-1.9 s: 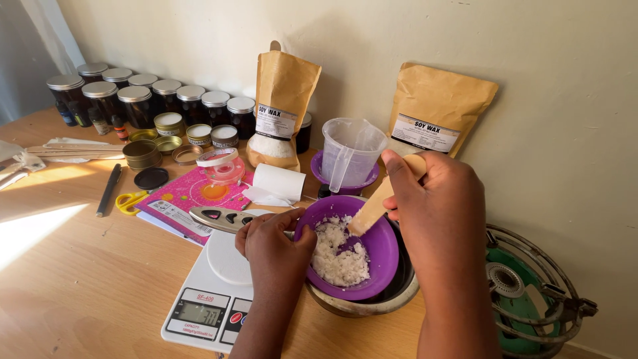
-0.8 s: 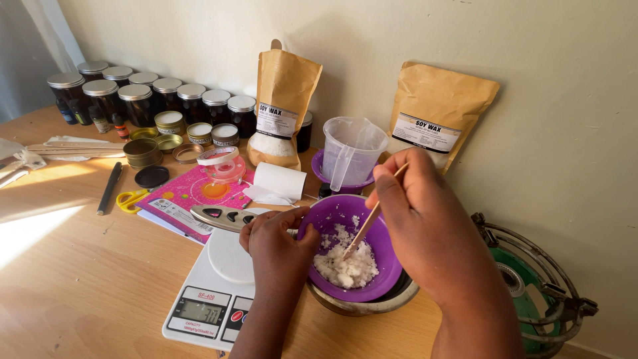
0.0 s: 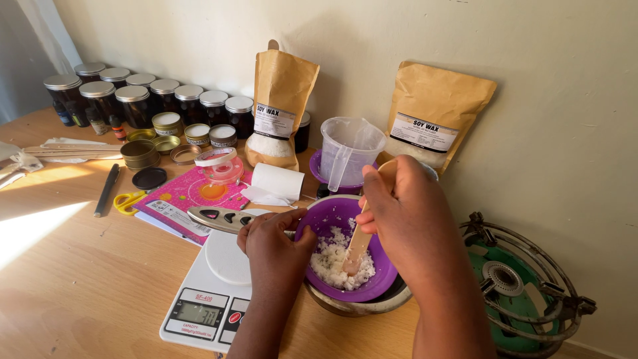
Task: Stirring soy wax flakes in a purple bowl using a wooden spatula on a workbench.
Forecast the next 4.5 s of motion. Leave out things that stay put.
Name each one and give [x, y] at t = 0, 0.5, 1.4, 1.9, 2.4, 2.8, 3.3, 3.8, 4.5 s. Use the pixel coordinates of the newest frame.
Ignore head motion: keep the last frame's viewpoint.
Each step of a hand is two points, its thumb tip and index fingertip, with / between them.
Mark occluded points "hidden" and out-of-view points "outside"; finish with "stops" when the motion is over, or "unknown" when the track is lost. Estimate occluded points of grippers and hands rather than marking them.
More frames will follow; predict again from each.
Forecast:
wooden spatula: [366, 221] [352, 218] [351, 206] [379, 208] [367, 227] [350, 219] [370, 200] [360, 187] [382, 205]
right hand: [368, 167]/[372, 194] [356, 165]/[359, 188] [368, 181]/[353, 177] [380, 173]/[372, 177] [378, 176]/[370, 185] [355, 174]/[352, 189] [398, 159]/[386, 163] [380, 152]/[376, 162] [395, 157]/[388, 175]

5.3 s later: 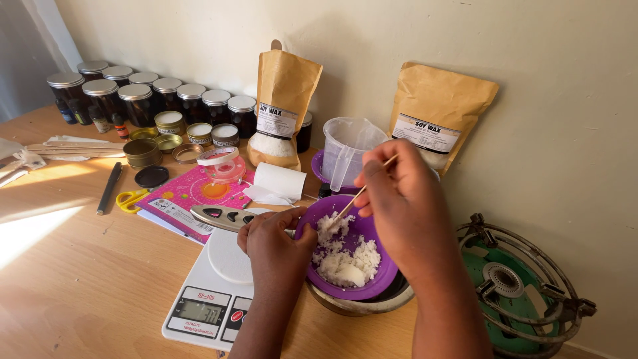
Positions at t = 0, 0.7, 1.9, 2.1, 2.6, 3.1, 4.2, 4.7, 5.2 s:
wooden spatula: [359, 193] [375, 226] [350, 200] [357, 208] [380, 191] [349, 207] [416, 246] [396, 245] [409, 255]
purple plastic bowl of wax flakes: [348, 247] [344, 247] [347, 248] [347, 247] [347, 247] [351, 248] [362, 249] [362, 239] [361, 247]
left hand: [306, 230]/[309, 214] [305, 230]/[308, 213] [307, 231]/[311, 214] [305, 230]/[308, 212] [308, 229]/[310, 213] [310, 230]/[312, 211] [323, 230]/[323, 213] stops
right hand: [369, 161]/[365, 172] [370, 168]/[381, 206] [346, 168]/[351, 181] [354, 171]/[361, 185] [386, 149]/[380, 179] [348, 168]/[351, 196] [442, 261]/[421, 242] [420, 270]/[404, 252] [426, 274]/[420, 256]

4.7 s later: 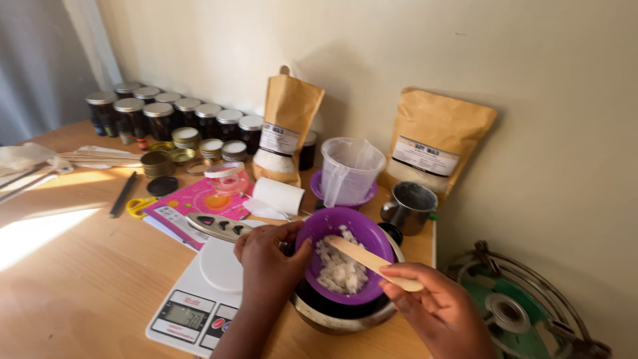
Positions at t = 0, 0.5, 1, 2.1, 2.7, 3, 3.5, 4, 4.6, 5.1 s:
wooden spatula: [373, 262] [383, 273] [393, 283] [411, 267] [398, 273] [380, 276] [387, 269] [401, 281] [412, 282] [405, 285]
left hand: [308, 243]/[307, 225] [309, 246]/[308, 228] [308, 245]/[303, 227] [305, 240]/[299, 236] [300, 240]/[305, 232] [300, 240]/[302, 234] [304, 241]/[305, 244] [301, 241]/[303, 249] [305, 243]/[304, 253] [301, 243]/[297, 259]
right hand: [393, 290]/[382, 271] [398, 293]/[394, 275] [411, 301]/[404, 272] [446, 276]/[433, 260] [420, 285]/[411, 266] [410, 290]/[397, 269] [405, 294]/[395, 267] [421, 289]/[411, 272] [439, 287]/[424, 270] [440, 281]/[421, 281]

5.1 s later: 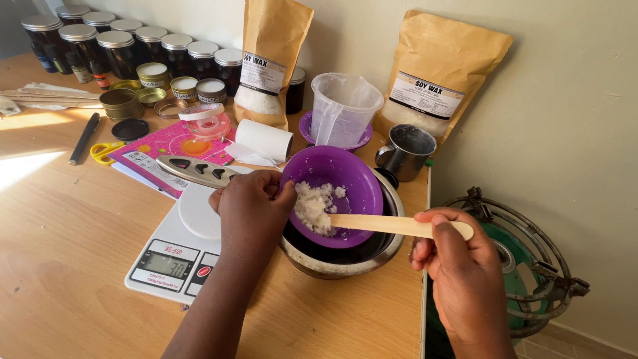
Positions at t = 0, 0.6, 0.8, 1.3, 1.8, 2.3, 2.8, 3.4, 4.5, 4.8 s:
wooden spatula: [401, 226] [397, 209] [403, 206] [372, 233] [372, 233] [395, 223] [409, 210] [405, 213] [386, 215] [399, 204]
left hand: [287, 187]/[284, 203] [283, 184]/[285, 201] [284, 185]/[288, 198] [283, 189]/[277, 207] [285, 185]/[283, 205] [288, 185]/[286, 204] [289, 186]/[281, 204] [285, 185]/[268, 204] stops
right hand: [438, 222]/[418, 222] [437, 217]/[417, 199] [442, 221]/[422, 200] [400, 248]/[382, 226] [408, 246]/[390, 222] [420, 242]/[407, 218] [436, 226]/[424, 205] [438, 230]/[419, 209] [436, 216]/[409, 208] [443, 218]/[419, 199]

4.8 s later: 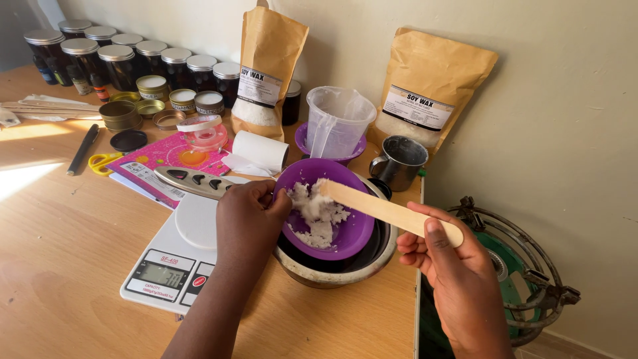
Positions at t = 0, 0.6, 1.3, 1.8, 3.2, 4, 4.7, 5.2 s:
wooden spatula: [391, 213] [375, 246] [374, 244] [393, 230] [433, 224] [441, 228] [411, 232] [394, 258]
purple plastic bowl of wax flakes: [324, 208] [328, 212] [331, 213] [327, 213] [337, 215] [340, 221] stops
left hand: [282, 195]/[265, 214] [287, 195]/[280, 212] [289, 194]/[280, 213] [288, 194]/[282, 212] [294, 199]/[283, 219] [298, 204]/[299, 199] [298, 204]/[299, 208] [295, 206]/[282, 220]
right hand: [432, 226]/[410, 208] [402, 253]/[383, 252] [407, 245]/[384, 247] [428, 231]/[407, 230] [475, 222]/[450, 213] [484, 227]/[457, 210] [456, 229]/[427, 220] [430, 256]/[405, 248]

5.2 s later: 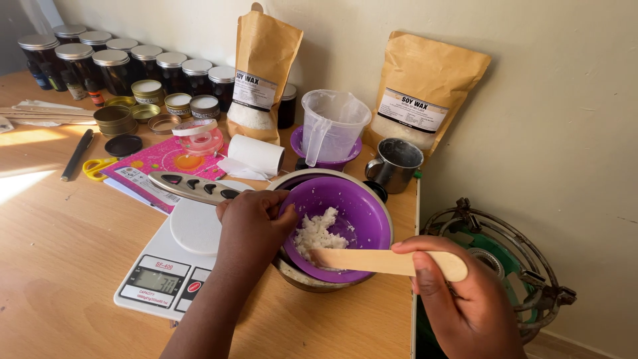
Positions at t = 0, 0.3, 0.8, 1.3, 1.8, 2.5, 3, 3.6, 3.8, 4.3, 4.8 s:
wooden spatula: [389, 261] [386, 251] [390, 270] [385, 253] [382, 247] [414, 250] [392, 256] [418, 234] [385, 231] [414, 251] [400, 267]
left hand: [291, 210]/[277, 224] [291, 210]/[275, 223] [288, 210]/[280, 224] [292, 210]/[279, 224] [289, 210]/[281, 225] [290, 210]/[282, 225] [290, 210]/[278, 226] [290, 210]/[273, 224] [290, 211]/[277, 225] [289, 211]/[280, 225] [290, 210]/[293, 219]
right hand: [424, 259]/[399, 251] [412, 263]/[386, 246] [423, 273]/[396, 262] [380, 278]/[380, 269] [391, 267]/[369, 245] [439, 263]/[423, 262] [410, 250]/[400, 254] [436, 240]/[429, 241] [406, 244]/[399, 238] [439, 253]/[430, 257] [409, 261]/[404, 266]

